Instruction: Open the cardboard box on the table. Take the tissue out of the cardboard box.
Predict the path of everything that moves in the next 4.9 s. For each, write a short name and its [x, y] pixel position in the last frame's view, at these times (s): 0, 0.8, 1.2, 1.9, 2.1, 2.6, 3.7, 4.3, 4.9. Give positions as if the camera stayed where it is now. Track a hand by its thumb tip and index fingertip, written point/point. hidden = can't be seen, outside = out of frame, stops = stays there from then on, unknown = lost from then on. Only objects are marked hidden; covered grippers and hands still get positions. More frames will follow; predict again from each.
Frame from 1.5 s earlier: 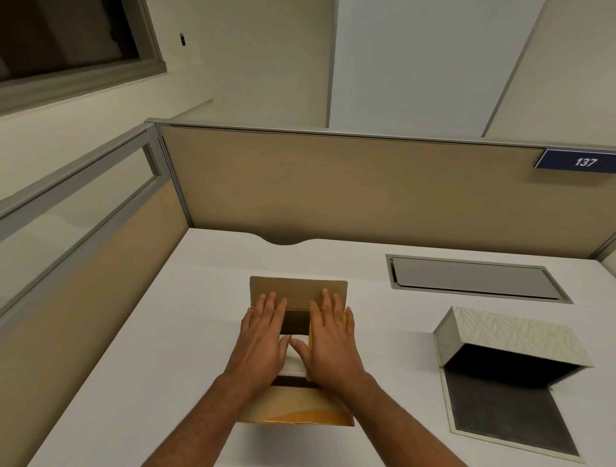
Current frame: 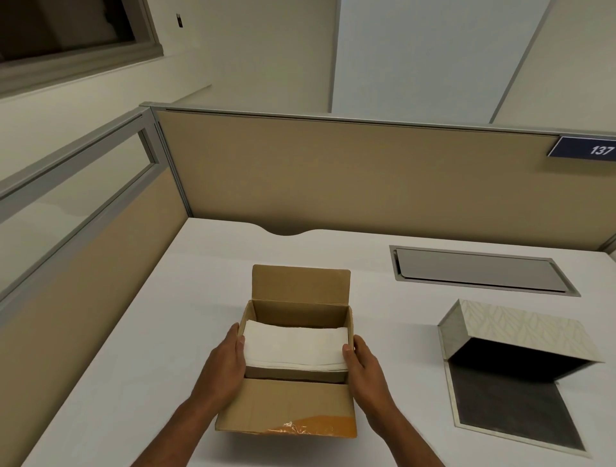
stack of white tissues: [295, 348] [295, 348] [297, 350] [297, 356] [298, 359] [297, 361] [296, 342] [297, 338] [302, 329]
left hand: [247, 340]/[239, 323] [289, 348]/[280, 314] [286, 339]/[282, 313] [288, 337]/[281, 312] [289, 342]/[282, 326] [288, 343]/[280, 342] [301, 370]/[288, 311] [274, 353]/[279, 322] [277, 346]/[275, 309]
right hand: [345, 344]/[351, 339] [304, 352]/[309, 319] [299, 362]/[305, 330] [295, 368]/[308, 336] [295, 372]/[306, 333] [296, 372]/[309, 343] [300, 363]/[302, 326] [309, 357]/[312, 318] [324, 348]/[327, 306]

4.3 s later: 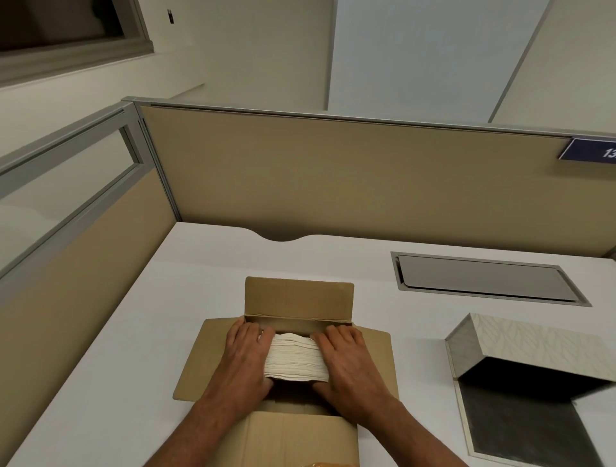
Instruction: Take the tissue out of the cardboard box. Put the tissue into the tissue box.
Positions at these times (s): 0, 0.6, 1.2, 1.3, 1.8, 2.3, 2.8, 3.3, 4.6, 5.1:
stack of white tissues: [295, 357] [300, 350] [296, 338] [298, 338] [447, 374] outside outside outside outside outside
left hand: [269, 376]/[274, 339] [272, 370]/[270, 327] [272, 356]/[252, 303] [272, 351]/[251, 296] [369, 345]/[343, 291] [511, 373]/[482, 341] [503, 381]/[470, 352] [499, 375]/[465, 351] [489, 382]/[464, 367] [490, 381]/[465, 366]
right hand: [308, 380]/[311, 336] [325, 372]/[328, 324] [323, 354]/[343, 304] [326, 352]/[348, 301] [451, 359]/[478, 314] outside outside [604, 407]/[615, 386] [614, 413]/[608, 398] [614, 413]/[609, 397]

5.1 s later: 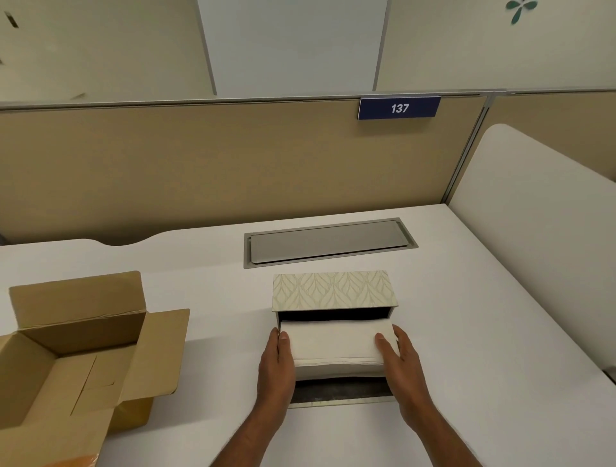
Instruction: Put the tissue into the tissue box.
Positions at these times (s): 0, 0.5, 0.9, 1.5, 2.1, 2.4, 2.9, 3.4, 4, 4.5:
cream patterned tissue box: [334, 300] [332, 298] [327, 298] [331, 329] [335, 342] [334, 341] [336, 344] [337, 351] [340, 358] [341, 359]
left hand: [283, 334]/[276, 326] [291, 297]/[273, 272] [301, 294]/[294, 269] [310, 347]/[299, 307] [335, 398]/[305, 328] [321, 399]/[308, 329] [309, 401]/[310, 332] [304, 408]/[309, 350] [325, 393]/[307, 355] [329, 392]/[305, 350]
right hand: [382, 334]/[390, 321] [372, 294]/[386, 269] [350, 291]/[355, 269] [350, 337]/[365, 303] [356, 363]/[369, 325] [356, 362]/[369, 324] [357, 383]/[372, 331] [375, 386]/[376, 350] [371, 395]/[373, 362] [354, 402]/[371, 358]

